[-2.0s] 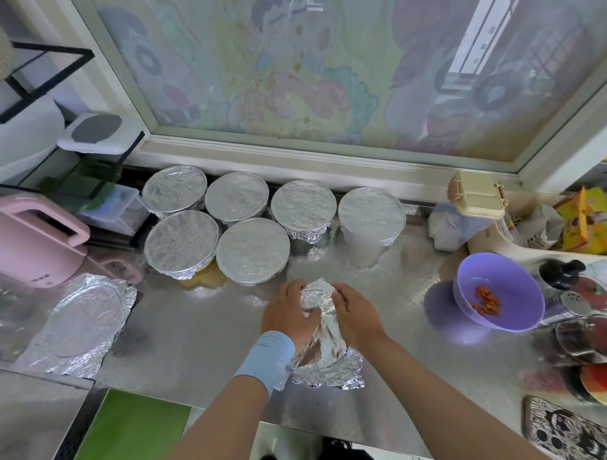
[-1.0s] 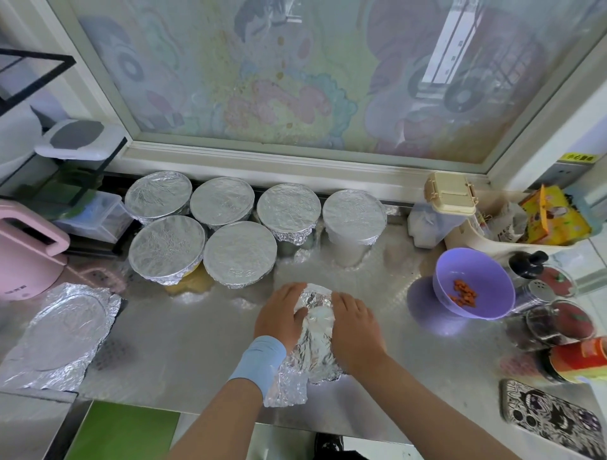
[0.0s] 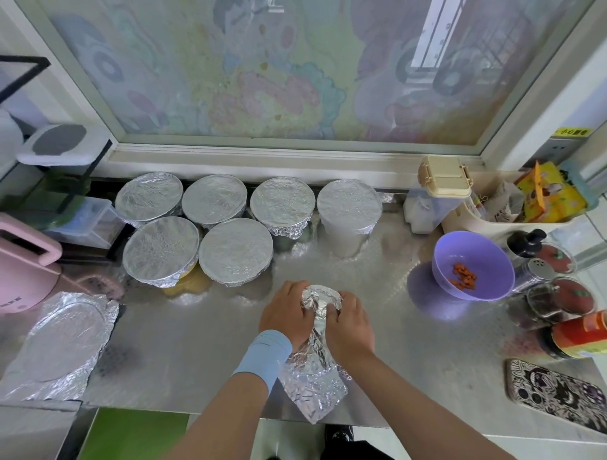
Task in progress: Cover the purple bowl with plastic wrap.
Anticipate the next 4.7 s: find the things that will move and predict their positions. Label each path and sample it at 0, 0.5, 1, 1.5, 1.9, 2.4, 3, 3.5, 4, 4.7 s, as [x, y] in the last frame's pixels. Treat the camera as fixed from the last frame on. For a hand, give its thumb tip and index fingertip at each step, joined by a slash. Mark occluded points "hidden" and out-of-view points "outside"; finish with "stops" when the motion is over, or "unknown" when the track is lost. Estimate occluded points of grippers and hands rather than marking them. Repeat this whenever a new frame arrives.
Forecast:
foil-covered bowl: [316, 345] [318, 347] [320, 352] [319, 357] [321, 355] [324, 356] [325, 357] [318, 355] [317, 358] [317, 362]
left hand: [307, 304]/[307, 282] [316, 298]/[317, 286] [301, 304]/[301, 281] [315, 302]/[315, 297] [314, 305]/[320, 291] [303, 310]/[303, 302] [328, 311]/[329, 303] [297, 316]/[304, 304] [312, 311]/[318, 292] [323, 367]/[321, 320]
right hand: [333, 304]/[340, 294] [335, 306]/[335, 295] [333, 313]/[334, 290] [335, 315]/[335, 301] [341, 324]/[342, 301] [330, 313]/[324, 296] [346, 323]/[346, 315] [347, 330]/[351, 314] [334, 321]/[338, 295] [319, 371]/[323, 321]

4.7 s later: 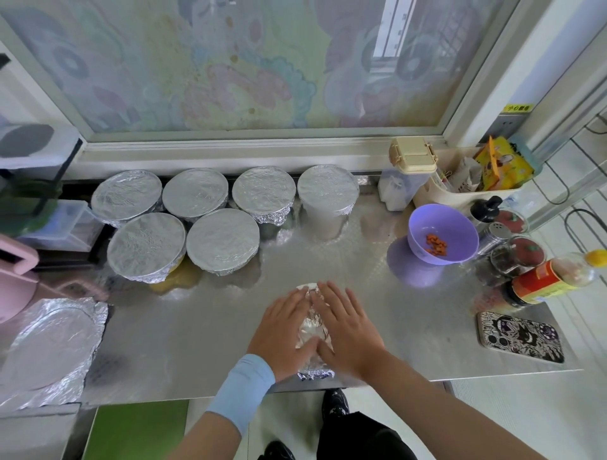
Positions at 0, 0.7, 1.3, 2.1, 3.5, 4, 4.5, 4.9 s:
foil-covered bowl: [313, 332] [314, 321] [308, 317] [310, 317] [318, 322] [319, 324] stops
left hand: [319, 334]/[313, 294] [328, 342]/[303, 290] [286, 288]/[280, 269] [296, 271]/[298, 267] [302, 275]/[309, 277] [311, 274]/[315, 276] [301, 276]/[306, 277] [300, 279]/[308, 283]
right hand: [315, 339]/[315, 295] [330, 354]/[324, 295] [314, 286]/[313, 266] [305, 271]/[302, 269] [317, 274]/[314, 277] [325, 288]/[317, 279] [326, 278]/[324, 280] [326, 283]/[326, 283]

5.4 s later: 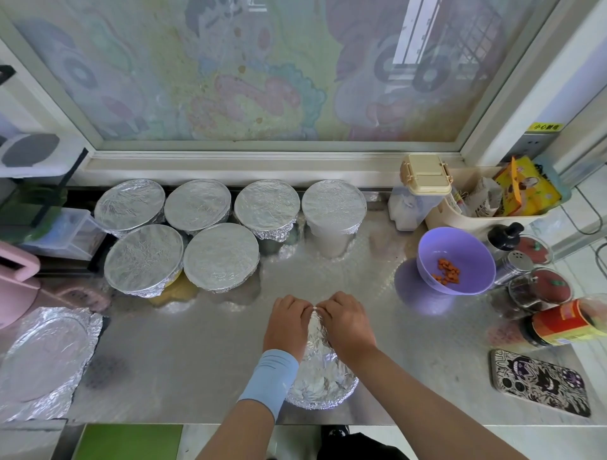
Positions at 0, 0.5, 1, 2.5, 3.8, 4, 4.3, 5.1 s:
left hand: [306, 305]/[311, 309] [302, 310]/[306, 311] [304, 311]/[307, 314] [298, 317]/[307, 317] [302, 310]/[306, 314] [304, 313]/[309, 316] [293, 314]/[301, 320] [295, 316]/[304, 313]

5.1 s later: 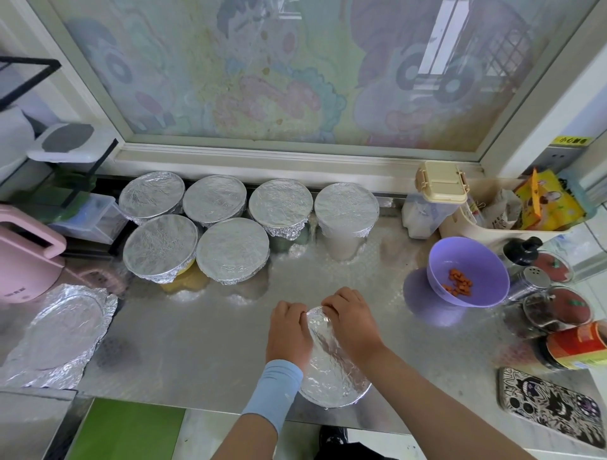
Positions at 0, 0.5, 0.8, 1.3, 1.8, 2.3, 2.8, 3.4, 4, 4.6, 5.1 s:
left hand: [299, 313]/[308, 311] [307, 309]/[312, 315] [310, 312]/[315, 314] [316, 307]/[323, 309] [311, 311]/[320, 307] [313, 313]/[319, 315] [312, 307]/[319, 311] [314, 302]/[320, 308] [309, 307]/[313, 315] [316, 301]/[322, 308] [325, 302]/[333, 303]
right hand: [329, 309]/[326, 310] [323, 310]/[321, 310] [322, 309]/[318, 313] [331, 311]/[330, 311] [331, 312]/[328, 311] [333, 311]/[329, 308] [330, 307]/[324, 307] [327, 303]/[321, 305] [328, 301]/[322, 306] [336, 305]/[332, 308] [338, 307]/[339, 308]

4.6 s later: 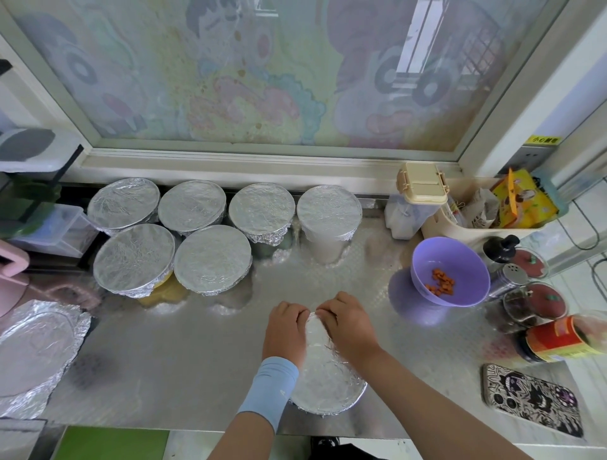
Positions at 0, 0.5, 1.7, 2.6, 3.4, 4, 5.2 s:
left hand: [301, 309]/[308, 315] [310, 309]/[318, 310] [288, 308]/[297, 308] [302, 306]/[307, 312] [304, 307]/[317, 306] [300, 309]/[310, 309] [306, 308]/[313, 313]
right hand: [322, 312]/[318, 316] [324, 314]/[325, 315] [308, 305]/[302, 301] [317, 305]/[314, 307] [326, 307]/[321, 311] [321, 305]/[319, 303] [323, 304]/[322, 311]

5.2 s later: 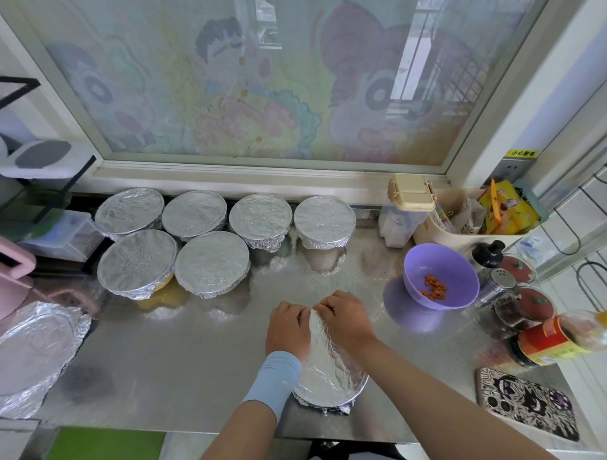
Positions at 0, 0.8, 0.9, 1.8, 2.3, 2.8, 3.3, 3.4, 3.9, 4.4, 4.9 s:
foil-covered bowl: [324, 359] [325, 359] [325, 360] [323, 354] [325, 355] [318, 355] [308, 349] [306, 349] [297, 352] [290, 353] [284, 359]
left hand: [301, 308]/[308, 314] [296, 314]/[305, 316] [299, 318]/[313, 309] [321, 311]/[330, 300] [315, 312]/[320, 296] [348, 338]/[348, 311] [345, 388]/[342, 317] [344, 387]/[340, 317] [311, 319]/[297, 305] [321, 367]/[331, 318] [294, 336]/[294, 306]
right hand: [317, 305]/[317, 312] [331, 311]/[327, 311] [335, 312]/[330, 315] [345, 316]/[335, 311] [359, 317]/[358, 308] [355, 339]/[344, 324] [347, 337]/[337, 323] [347, 335]/[336, 322] [337, 349]/[343, 333] [329, 342]/[323, 326] [316, 334]/[322, 318]

